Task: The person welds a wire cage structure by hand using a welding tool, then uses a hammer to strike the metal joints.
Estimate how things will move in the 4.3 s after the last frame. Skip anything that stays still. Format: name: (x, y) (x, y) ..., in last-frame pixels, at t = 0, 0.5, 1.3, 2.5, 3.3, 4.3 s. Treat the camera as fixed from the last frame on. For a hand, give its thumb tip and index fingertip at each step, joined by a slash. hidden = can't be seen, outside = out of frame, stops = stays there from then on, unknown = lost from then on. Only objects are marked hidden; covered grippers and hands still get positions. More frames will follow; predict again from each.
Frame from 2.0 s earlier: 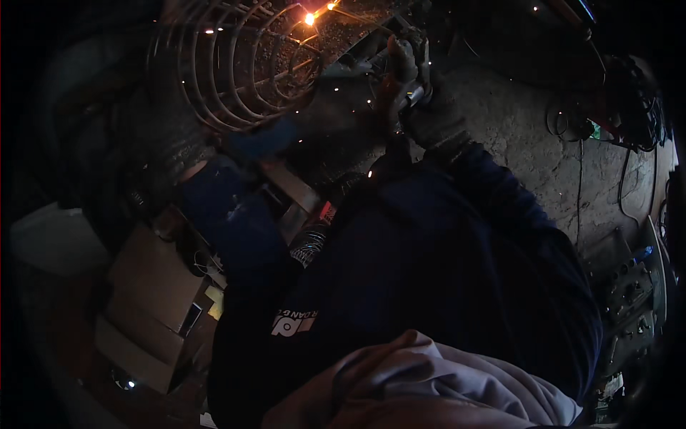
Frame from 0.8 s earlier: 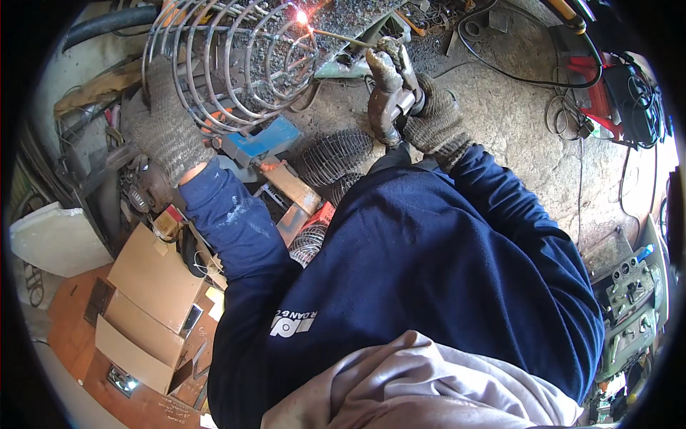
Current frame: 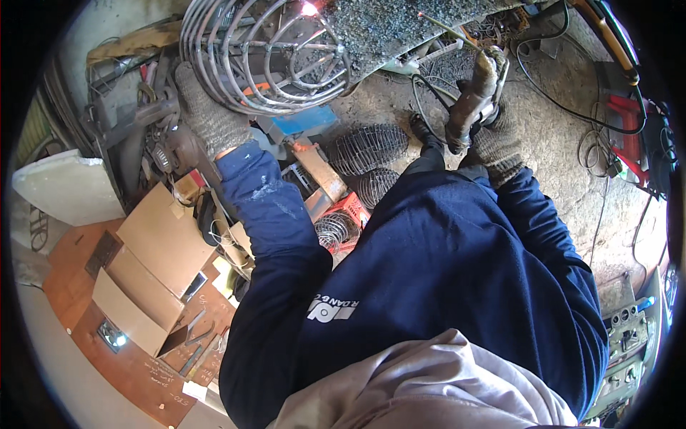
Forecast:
dome-shaped wire cage: (264, 51) (262, 54) (243, 53) (243, 53) (241, 60) (231, 71)
welding electrode holder with rod: (478, 97) (478, 95) (501, 82) (516, 81) (534, 91) (521, 84)
left hand: (185, 72)/(195, 55) (181, 77)/(196, 57) (166, 114)/(188, 68) (174, 116)/(200, 65) (180, 124)/(180, 111) (168, 136)/(170, 125)
right hand: (459, 114)/(468, 92) (458, 113)/(468, 89) (480, 101)/(488, 78) (499, 99)/(509, 74) (510, 110)/(521, 80) (500, 102)/(510, 75)

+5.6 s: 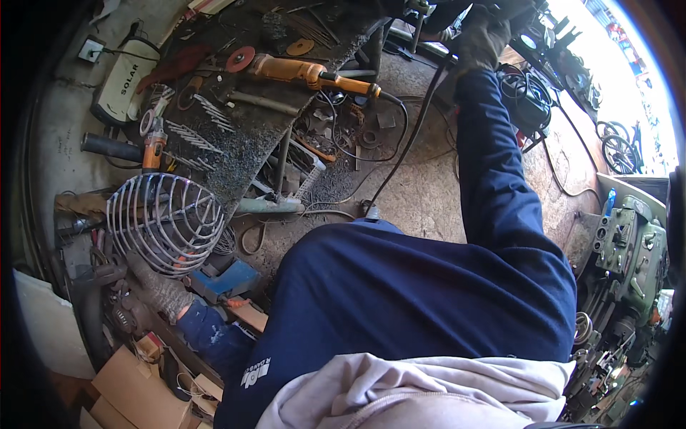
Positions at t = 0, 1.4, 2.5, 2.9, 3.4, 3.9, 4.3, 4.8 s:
dome-shaped wire cage: (165, 223) (183, 240) (175, 232) (156, 230) (147, 238) (148, 242) (147, 244) (157, 237)
welding electrode holder with rod: (467, 19) (404, 19) hidden hidden hidden hidden hidden hidden
metal-handled hammer: (255, 100) (255, 100) (210, 144) (196, 171) (197, 177) (199, 201) (208, 194) (259, 123)
left hand: (132, 255)/(132, 254) (156, 282)/(155, 267) (155, 280)/(158, 262) (146, 284)/(145, 269) (139, 296)/(134, 277) (157, 279)/(146, 281) (158, 273)/(138, 286) (138, 295)/(139, 269)
right hand: (479, 9)/(476, 5) (400, 22)/(405, 12) (223, 201)/(224, 176) (214, 231)/(210, 208) (216, 243)/(212, 202) (231, 246)/(228, 217) (238, 238)/(227, 209) (277, 133)/(281, 115)

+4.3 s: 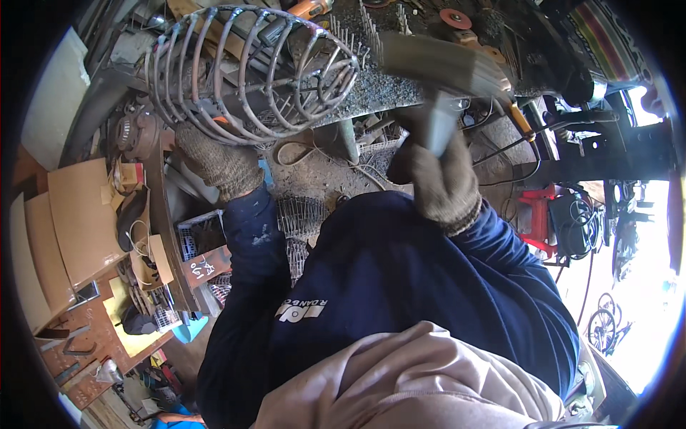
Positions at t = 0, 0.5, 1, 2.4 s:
dome-shaped wire cage: (251, 75) (260, 79) (259, 86) (301, 77)
metal-handled hammer: (443, 97) (442, 79) (442, 78) (438, 87)
left hand: (234, 112)/(201, 107) (190, 116)/(209, 94) (212, 106)/(234, 73) (240, 73)/(241, 79)
right hand: (419, 151)/(412, 118) (443, 98)/(451, 88) (462, 97)/(471, 84) (602, 193)/(609, 188)

